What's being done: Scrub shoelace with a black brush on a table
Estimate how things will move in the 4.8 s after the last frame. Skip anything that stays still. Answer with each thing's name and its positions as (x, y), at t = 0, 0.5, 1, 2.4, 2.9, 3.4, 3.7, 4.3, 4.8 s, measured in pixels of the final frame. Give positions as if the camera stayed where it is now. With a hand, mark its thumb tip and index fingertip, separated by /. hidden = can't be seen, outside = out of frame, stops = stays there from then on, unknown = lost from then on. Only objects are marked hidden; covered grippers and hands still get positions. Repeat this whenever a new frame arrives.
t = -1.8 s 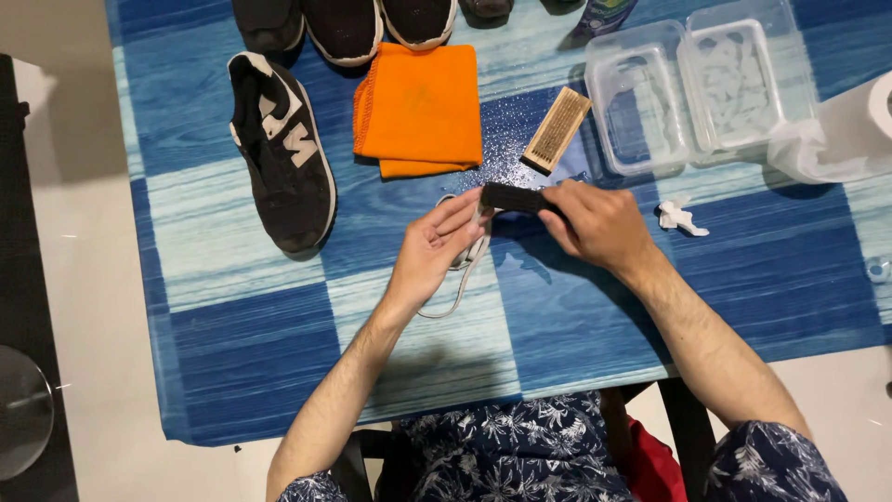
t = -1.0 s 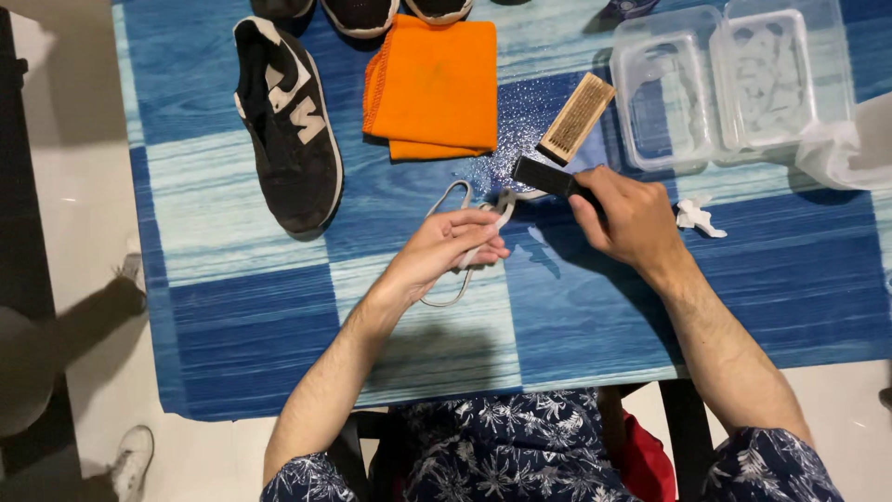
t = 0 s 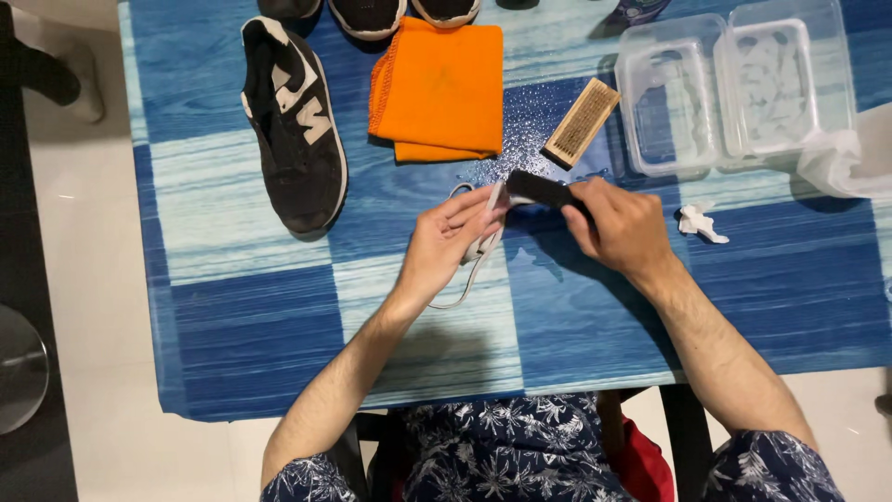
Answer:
black cleaning brush: (549, 192) (537, 194) (540, 203) (544, 189) (541, 184) (533, 197) (528, 207) (527, 209) (534, 189)
right hand: (566, 209)/(570, 194) (555, 208)/(559, 193) (559, 215)/(561, 200) (561, 207)/(567, 190) (556, 202)/(562, 187) (552, 211)/(556, 197) (550, 212)/(553, 197) (546, 221)/(544, 204) (548, 204)/(554, 188)

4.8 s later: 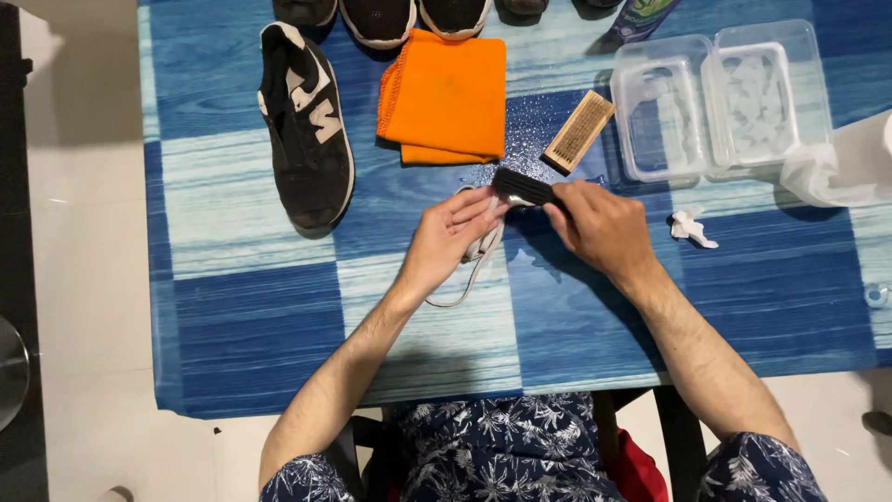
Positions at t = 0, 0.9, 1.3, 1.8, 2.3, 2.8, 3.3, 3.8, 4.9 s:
black cleaning brush: (535, 191) (525, 200) (540, 186) (532, 198) (541, 193) (547, 180) (556, 186) (547, 210) (539, 210)
left hand: (493, 216)/(494, 185) (493, 217)/(493, 189) (494, 214)/(496, 185) (496, 219)/(495, 189) (493, 212)/(493, 182) (495, 213)/(498, 184) (498, 229)/(506, 222) (495, 219)/(501, 197) (500, 224)/(501, 195)
right hand: (549, 205)/(554, 191) (543, 213)/(548, 198) (551, 203)/(559, 188) (548, 213)/(552, 198) (555, 211)/(560, 195) (559, 199)/(565, 184) (569, 202)/(575, 190) (567, 224)/(568, 213) (557, 219)/(560, 207)

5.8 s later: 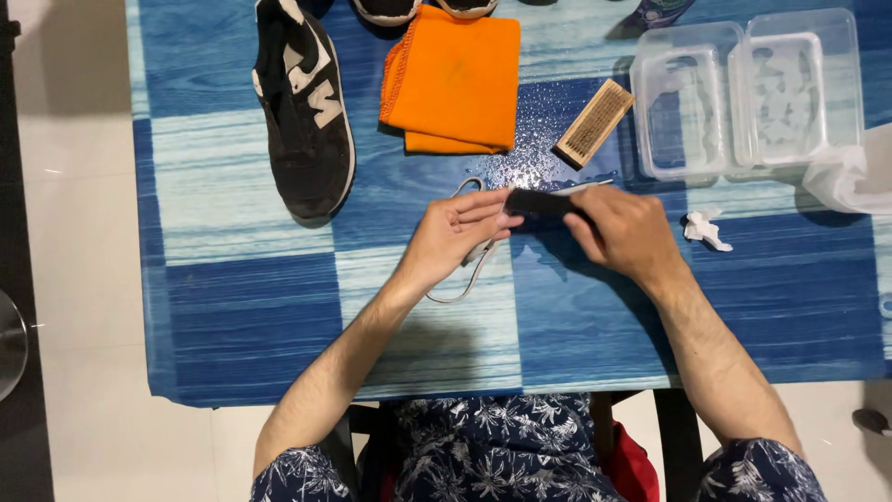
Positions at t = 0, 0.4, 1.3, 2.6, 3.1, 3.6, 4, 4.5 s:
black cleaning brush: (549, 205) (563, 186) (560, 189) (545, 205) (547, 204) (557, 187) (562, 187) (563, 180)
right hand: (569, 215)/(570, 201) (575, 202)/(581, 189) (574, 205)/(580, 191) (563, 217)/(566, 202) (567, 219)/(571, 203) (571, 206)/(578, 190) (576, 205)/(583, 190) (577, 198)/(583, 187)

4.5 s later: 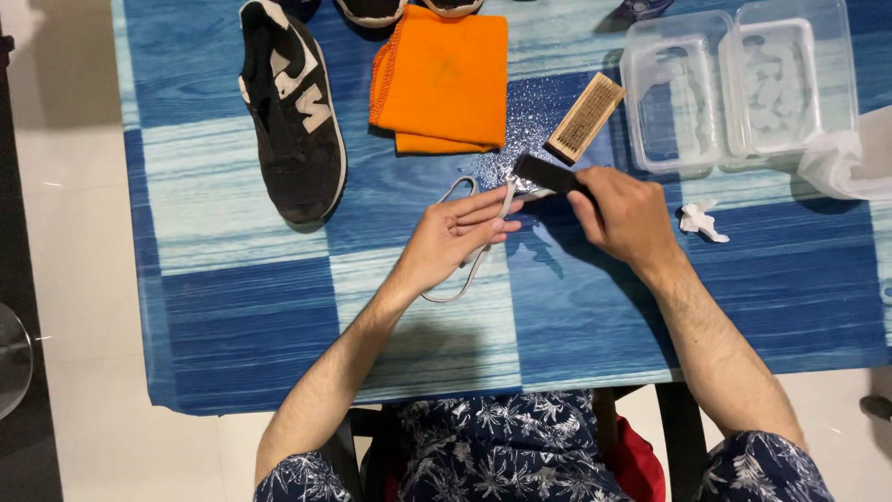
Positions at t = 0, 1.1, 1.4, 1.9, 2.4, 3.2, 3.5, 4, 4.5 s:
black cleaning brush: (556, 177) (548, 195) (546, 195) (540, 211) (541, 206) (559, 191) (552, 196) (535, 214) (539, 205)
right hand: (571, 195)/(577, 183) (566, 206)/(566, 193) (565, 208)/(566, 194) (562, 219)/(561, 207) (562, 215)/(565, 203) (576, 203)/(579, 189) (571, 207)/(571, 195) (556, 224)/(556, 210) (562, 217)/(561, 201)

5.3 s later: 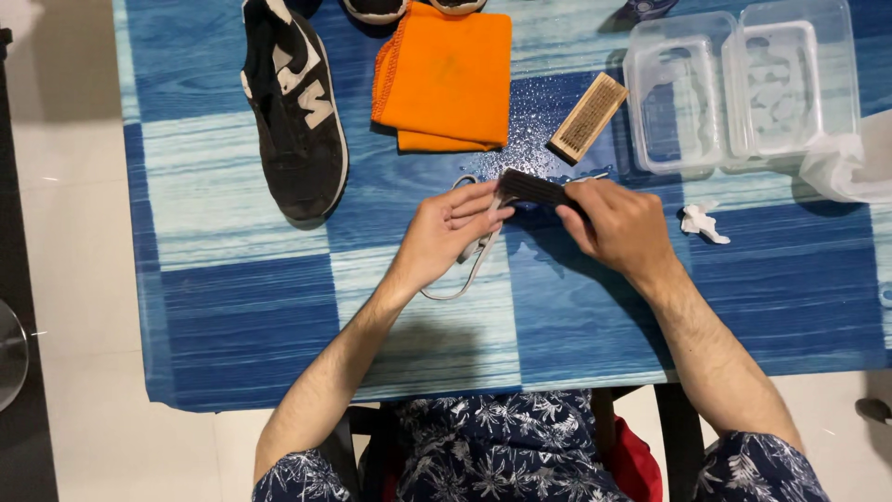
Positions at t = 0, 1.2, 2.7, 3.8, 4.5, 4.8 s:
black cleaning brush: (542, 191) (543, 200) (534, 209) (552, 176) (565, 174) (562, 188)
left hand: (498, 218)/(501, 179) (498, 217)/(502, 178) (498, 221)/(499, 179) (501, 217)/(504, 177) (499, 225)/(502, 207) (499, 218)/(506, 207)
right hand: (562, 209)/(567, 192) (563, 216)/(565, 197) (554, 220)/(554, 204) (567, 194)/(574, 179) (579, 191)/(585, 180) (580, 202)/(582, 192)

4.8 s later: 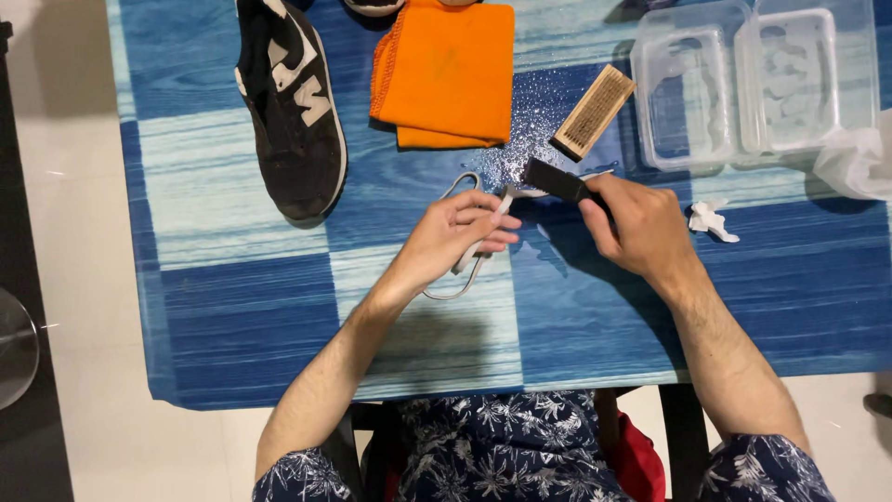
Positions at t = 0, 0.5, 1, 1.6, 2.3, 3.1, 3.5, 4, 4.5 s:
black cleaning brush: (566, 185) (546, 200) (560, 190) (547, 202) (550, 193) (542, 200) (633, 144) (852, 126) (839, 105)
white shoelace: (475, 247) (477, 248) (479, 245) (480, 243) (480, 243) (479, 246) (484, 245) (515, 234) (536, 228)
left hand: (500, 217)/(507, 206) (501, 216)/(508, 186) (501, 213)/(510, 182) (501, 215)/(507, 182) (501, 215)/(509, 181) (504, 218)/(509, 187) (509, 213)/(517, 181) (561, 199)/(567, 172) (583, 203)/(590, 179)
right hand: (584, 200)/(586, 190) (569, 214)/(569, 200) (577, 205)/(580, 191) (569, 213)/(575, 199) (568, 206)/(571, 192) (562, 212)/(562, 196) (650, 165)/(649, 142) (864, 157)/(862, 140) (838, 123)/(859, 116)

